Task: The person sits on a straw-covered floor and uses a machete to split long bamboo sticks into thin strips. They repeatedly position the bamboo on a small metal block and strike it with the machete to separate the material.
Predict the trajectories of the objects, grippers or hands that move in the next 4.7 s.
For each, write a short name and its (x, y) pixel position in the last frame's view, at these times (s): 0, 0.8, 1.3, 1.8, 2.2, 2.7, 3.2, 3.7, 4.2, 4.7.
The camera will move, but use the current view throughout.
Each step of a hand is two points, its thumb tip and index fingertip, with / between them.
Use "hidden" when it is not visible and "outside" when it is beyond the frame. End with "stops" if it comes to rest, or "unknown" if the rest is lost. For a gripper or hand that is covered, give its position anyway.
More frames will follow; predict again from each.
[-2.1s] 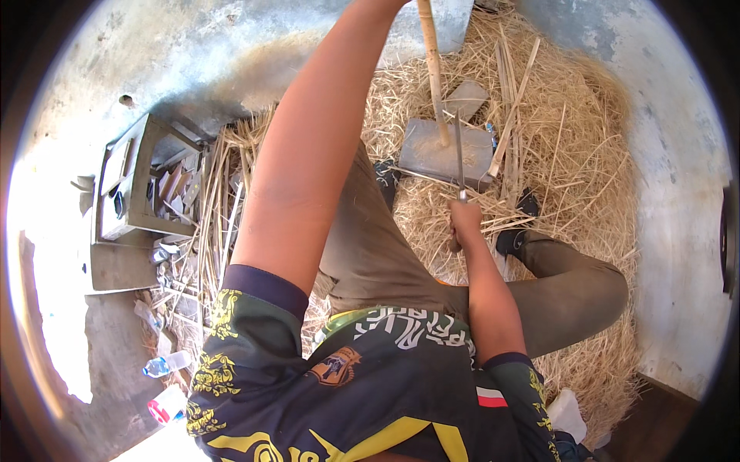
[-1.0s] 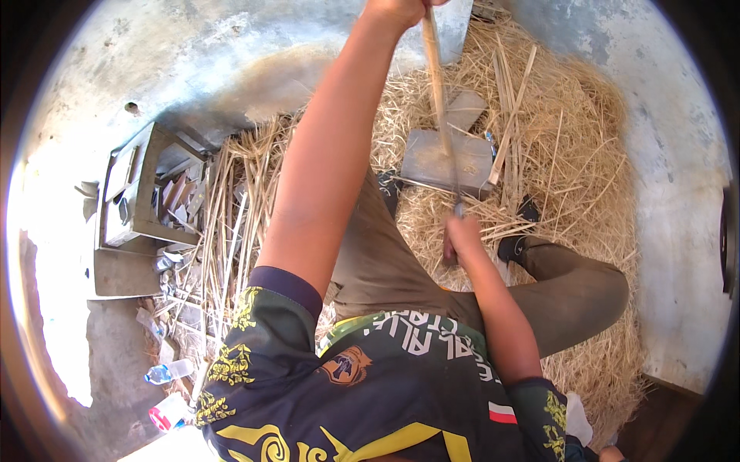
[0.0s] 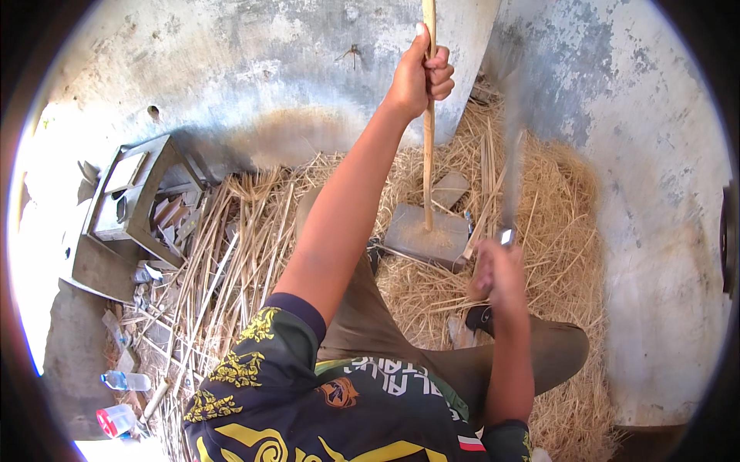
bamboo stick: (429, 115) (415, 124) (427, 121) (446, 125) (442, 127) (440, 125) (442, 136) (432, 134) (440, 137) (445, 146)
machete: (510, 191) (549, 195) (491, 208) (446, 247) (574, 191) (444, 244) (544, 180) (455, 231) (441, 249) (545, 192)
left hand: (415, 24)/(425, 67) (385, 25)/(399, 63) (401, 27)/(417, 64) (440, 29)/(446, 71) (430, 21)/(439, 64) (432, 18)/(438, 60) (439, 20)/(453, 64) (416, 18)/(431, 58) (436, 20)/(450, 63) (446, 21)/(463, 63)
right hand: (481, 242)/(493, 258) (505, 226)/(508, 245) (468, 251)/(475, 263) (438, 282)/(441, 288) (515, 206)/(514, 230) (432, 282)/(443, 286) (494, 201)/(492, 223) (439, 260)/(444, 269) (435, 285)/(438, 292) (503, 211)/(511, 233)

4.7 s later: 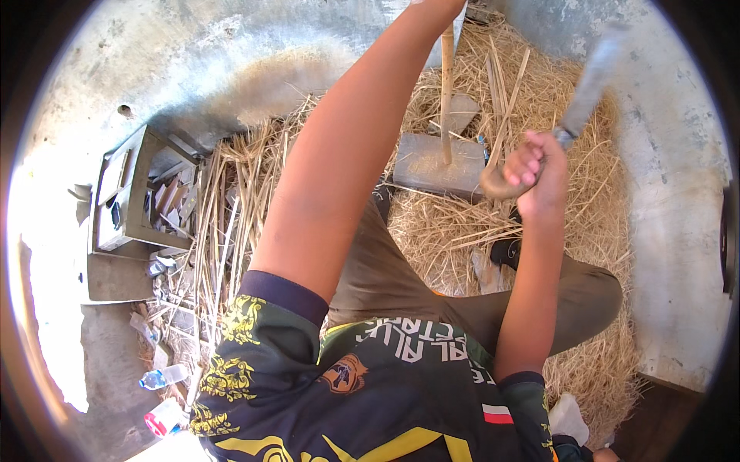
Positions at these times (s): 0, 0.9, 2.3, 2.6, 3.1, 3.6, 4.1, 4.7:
bamboo stick: (447, 64) (458, 70) (443, 68) (442, 64) (450, 64) (444, 66) (439, 65) (425, 54)
machete: (575, 115) (564, 93) (446, 199) (501, 147) (457, 203) (546, 149) (540, 126) (485, 169)
right hand: (526, 136)/(538, 163) (510, 130)/(519, 153) (435, 228)/(437, 233) (468, 178)/(474, 189) (442, 235)/(446, 241) (478, 178)/(478, 197) (494, 179)/(507, 197) (471, 210)/(476, 217)

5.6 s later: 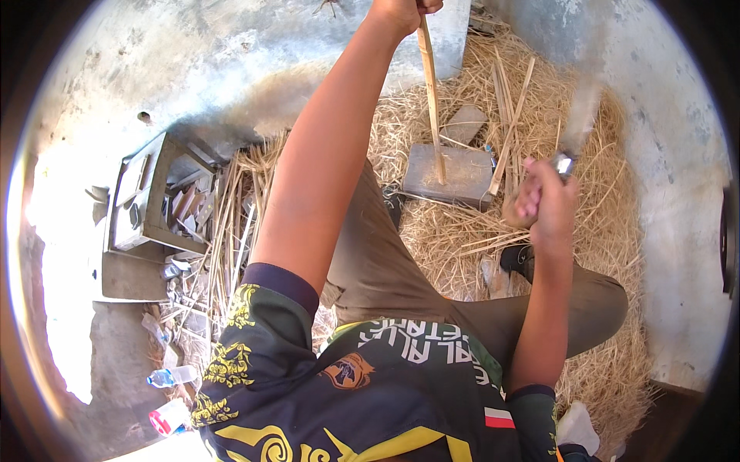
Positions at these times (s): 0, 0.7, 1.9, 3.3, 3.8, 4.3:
bamboo stick: (430, 75) (447, 62) (404, 67) (430, 65) (396, 64) (395, 65)
machete: (576, 133) (478, 196) (453, 183) (547, 147) (441, 191) (538, 139)
left hand: outside outside outside/(367, 3) outside/(407, 15) outside/(369, 20) outside/(369, 23)
right hand: (522, 166)/(530, 185) (468, 237)/(475, 243) (453, 220)/(461, 229) (496, 183)/(499, 197) (437, 229)/(444, 237) (475, 183)/(478, 202)

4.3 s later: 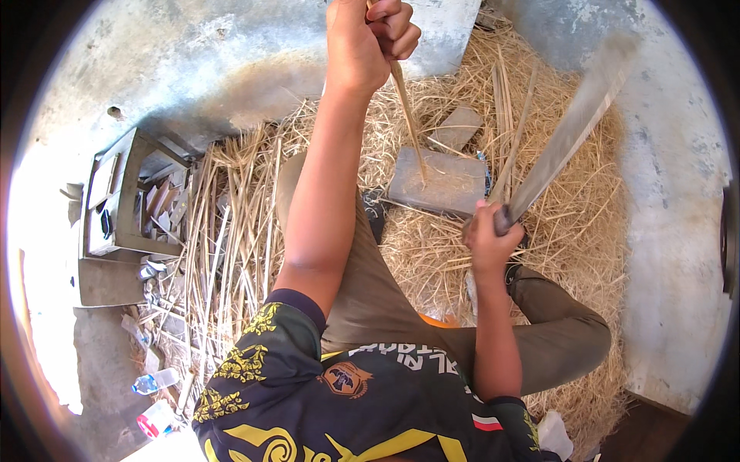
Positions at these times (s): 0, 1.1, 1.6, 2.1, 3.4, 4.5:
machete: (546, 167) (441, 208) (453, 181) (442, 206) (459, 176) (505, 147)
left hand: outside/(369, 19) outside/(367, 23) outside/(351, 26) outside/(370, 22) outside/(359, 16) outside/(369, 16)
right hand: (470, 209)/(472, 229) (441, 244)/(446, 254) (432, 227)/(445, 238) (441, 242)/(445, 253) (440, 225)/(449, 235) (464, 207)/(467, 221)

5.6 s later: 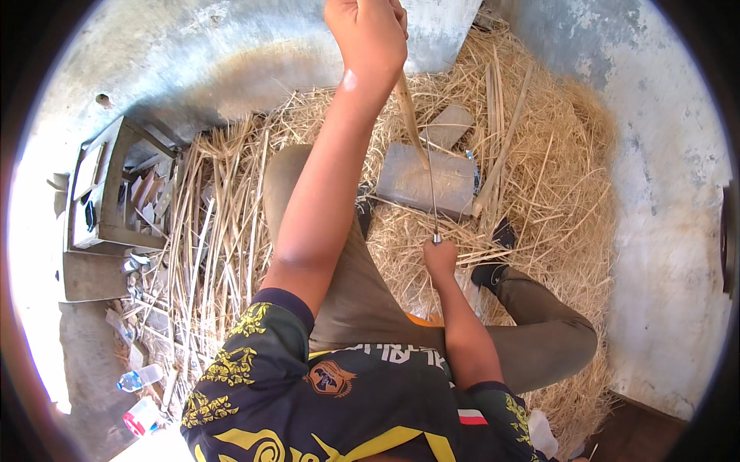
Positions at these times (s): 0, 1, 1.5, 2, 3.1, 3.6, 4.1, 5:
bamboo stick: (404, 95) (401, 99) (403, 98) (397, 95) (366, 84) (389, 77) (397, 93) (390, 82)
machete: (434, 208) (467, 168) (455, 186) (454, 183) (463, 167) (440, 176) (445, 196) (511, 184)
left hand: outside/(380, 2) outside outside outside outside/(320, 10) outside/(374, 4) outside/(390, 4) outside/(379, 12)
right hand: (429, 240)/(432, 249) (444, 213)/(444, 227) (441, 224)/(443, 237) (441, 220)/(443, 231) (440, 207)/(442, 222) (437, 210)/(442, 225) (433, 225)/(437, 234) (453, 209)/(453, 222)

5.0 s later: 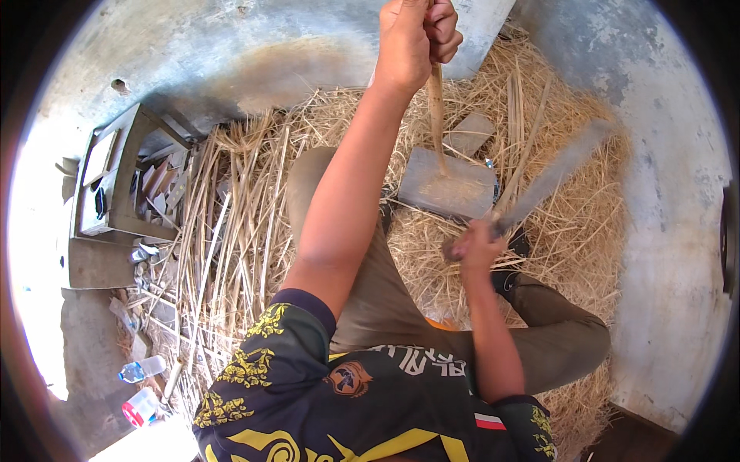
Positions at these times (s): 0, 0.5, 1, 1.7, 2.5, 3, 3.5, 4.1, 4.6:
bamboo stick: (435, 90) (429, 86) (436, 89) (460, 99) (477, 111) (493, 113) (483, 102) (477, 103) (456, 97)
machete: (532, 196) (511, 187) (493, 191) (463, 199) (506, 168) (478, 147) (475, 145) (480, 141) (466, 136)
left hand: outside/(427, 20) outside/(407, 16) outside/(399, 20) outside/(440, 30) (558, 88)/(527, 61) (520, 70)/(519, 62) (512, 44)/(509, 37) (503, 26)/(488, 35) (496, 37)/(474, 39)
right hand: (475, 218)/(475, 231) (462, 222)/(457, 234) (470, 225)/(478, 236) (447, 237)/(452, 247) (458, 238)/(472, 253) (445, 239)/(460, 254) (446, 245)/(456, 254) (438, 241)/(449, 254) (427, 242)/(443, 252)

